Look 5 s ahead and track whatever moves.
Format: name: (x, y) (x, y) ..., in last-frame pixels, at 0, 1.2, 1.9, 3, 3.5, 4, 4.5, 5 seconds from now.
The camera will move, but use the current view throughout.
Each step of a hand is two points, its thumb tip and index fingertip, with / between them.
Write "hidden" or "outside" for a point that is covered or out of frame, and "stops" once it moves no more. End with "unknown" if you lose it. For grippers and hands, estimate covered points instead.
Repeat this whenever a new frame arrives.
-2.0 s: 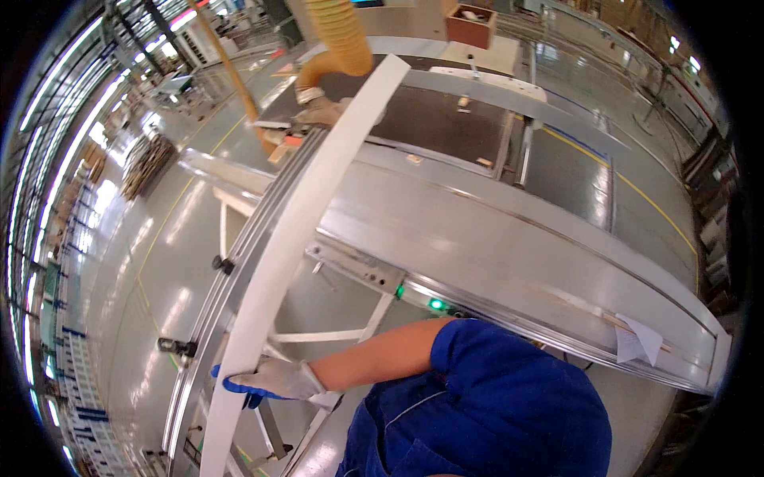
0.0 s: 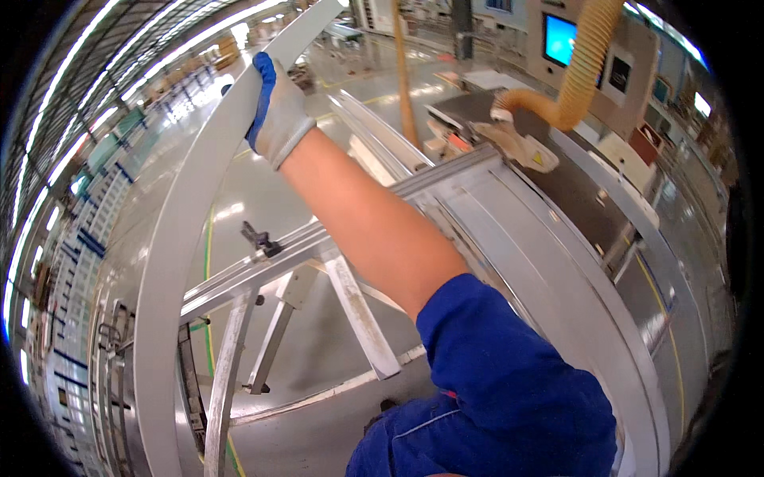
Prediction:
long white board strip: (191, 191) (457, 248) (438, 248) (433, 204) (458, 167) (410, 184) (300, 268) outside
metal sliding saw table with fence and support frame: (501, 256) (501, 256) (504, 258) (504, 256) (494, 256) (494, 241) (489, 217) (489, 217)
right hand: (272, 55)/(253, 63) (505, 212)/(504, 229) (505, 211)/(505, 227) (452, 220)/(465, 199) (446, 212)/(458, 195) (439, 203)/(452, 186) (478, 229)/(472, 191) (495, 375)/(468, 347)

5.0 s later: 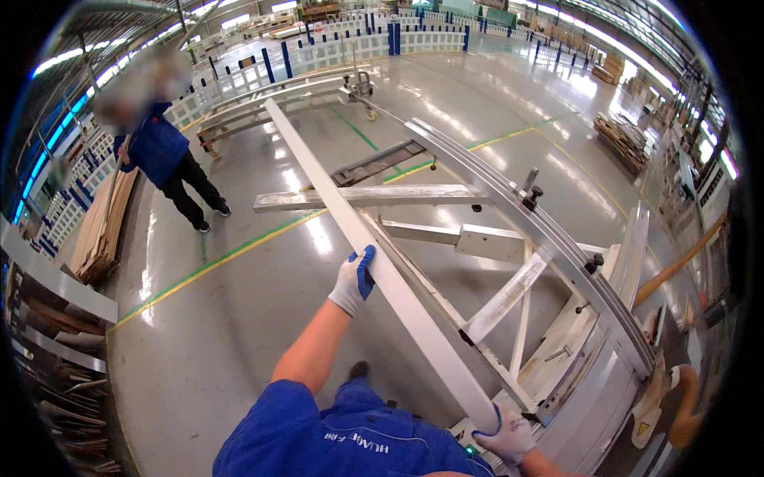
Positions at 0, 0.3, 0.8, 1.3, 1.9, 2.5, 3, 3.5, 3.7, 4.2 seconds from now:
long white board strip: (356, 234) (260, 207) (209, 184) (236, 174) (239, 106) (193, 69) (192, 68) (153, 90) stops
long white board strip: (123, 149) (123, 149) (123, 149) (123, 149) (123, 149) (123, 149) (144, 106) (187, 111) (210, 129) (231, 182)
left hand: (370, 248)/(375, 244) (319, 270)/(330, 265) (208, 299)/(215, 296) (177, 255)/(181, 254) (151, 186)/(143, 185) (145, 124)/(143, 118) (156, 124)/(160, 124) (172, 126)/(173, 117) (182, 135)/(185, 113) (202, 210)/(207, 197)
right hand: (473, 437)/(494, 407) (383, 407)/(404, 381) (282, 299)/(298, 289) (275, 214)/(293, 212) (285, 122)/(292, 114) (223, 70)/(225, 69) (217, 63)/(218, 62) (170, 152)/(180, 141) (184, 153)/(195, 151) (202, 140)/(203, 139)

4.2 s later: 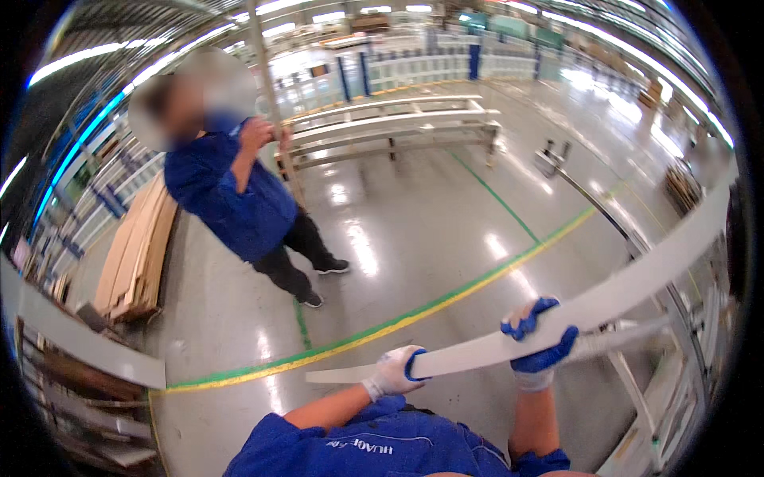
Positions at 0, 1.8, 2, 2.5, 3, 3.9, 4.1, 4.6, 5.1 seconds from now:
long white board strip: (507, 343) (483, 361) (482, 364) (509, 372) (554, 328) (602, 295) (608, 289) (614, 263) (622, 280)
metal sliding saw table with fence and support frame: (674, 435) (674, 435) (674, 435) (674, 435) (674, 435) hidden hidden (707, 358) hidden
left hand: (424, 379)/(418, 350) (405, 382)/(407, 351) (416, 377)/(422, 347) (424, 362)/(434, 336) (468, 332)/(473, 313) (526, 264)/(533, 250) (553, 260)/(559, 246) (603, 263)/(605, 253) (613, 285)/(619, 270)
right hand: (571, 324)/(537, 303) (570, 352)/(543, 316) (570, 364)/(548, 330) (571, 379)/(561, 327) (558, 349)/(577, 374) (543, 355)/(536, 367) (542, 360)/(536, 371) (535, 372)/(531, 386) (524, 378)/(519, 393)

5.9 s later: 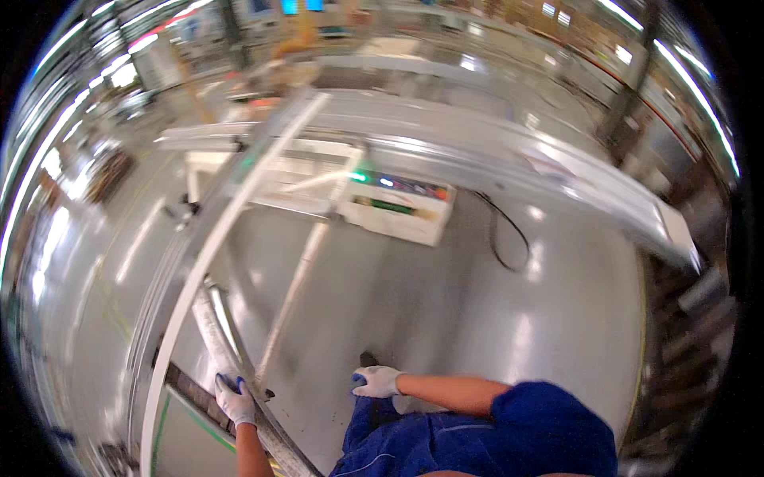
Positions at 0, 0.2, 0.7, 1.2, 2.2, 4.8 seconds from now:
long white board strip: (191, 286) (201, 272) (220, 264) (251, 220) (283, 139) (250, 217)
metal sliding saw table with fence and support frame: (376, 125) (358, 104) (348, 102) (359, 92) (350, 94) (342, 147)
left hand: (243, 383)/(220, 374) (248, 341)/(230, 334) (200, 283)/(198, 274) (218, 263)/(222, 258) unknown
right hand: (355, 392)/(356, 376) (360, 317)/(363, 303) (356, 188)/(358, 181) (322, 134)/(321, 122) (305, 131)/(305, 118) unknown

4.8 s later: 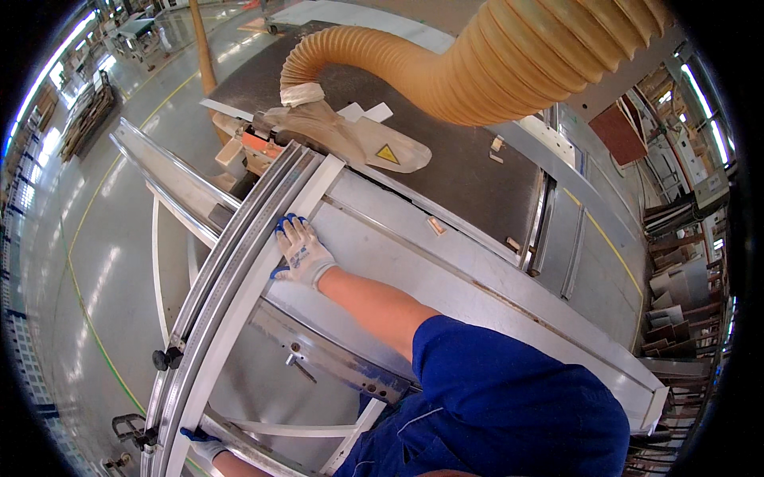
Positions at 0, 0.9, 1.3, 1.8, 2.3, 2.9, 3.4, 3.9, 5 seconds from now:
long white board strip: (223, 340) (248, 455) outside hidden hidden (324, 458) (268, 418) (243, 380) (236, 341)
metal sliding saw table with fence and support frame: (364, 286) (399, 318) (399, 318) (399, 318) (399, 318) (399, 318) (399, 318) (397, 308) (383, 296)
left hand: (178, 430)/(185, 416) outside unknown

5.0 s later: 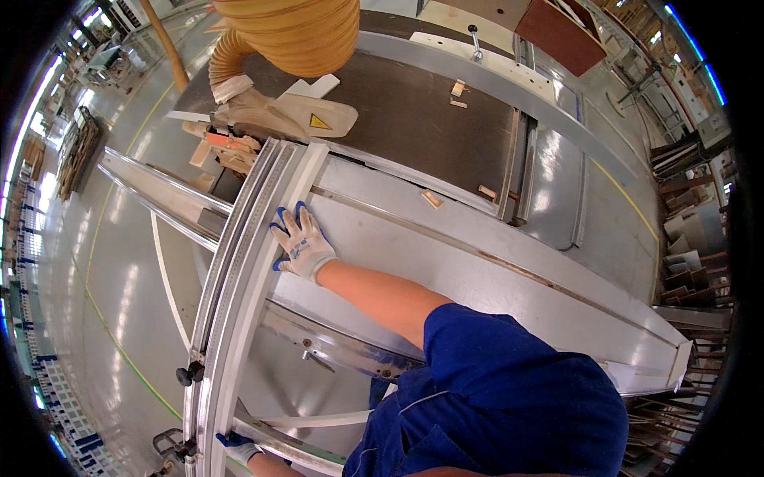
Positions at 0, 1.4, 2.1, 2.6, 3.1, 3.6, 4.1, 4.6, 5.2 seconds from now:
long white board strip: (241, 340) (228, 333) (224, 349) (276, 409) outside outside outside outside outside
metal sliding saw table with fence and support frame: (370, 274) (344, 267) (327, 269) (364, 282) stops
left hand: (214, 435)/(220, 422) (202, 423)/(208, 410) (203, 423)/(207, 408) (258, 459)/(256, 452) outside outside outside outside unknown
right hand: (280, 266)/(276, 226) (262, 254)/(259, 215) (256, 257)/(249, 221) (332, 302)/(312, 268) (372, 354)/(346, 333) (371, 375)/(341, 357) (361, 461)/(338, 448) outside unknown

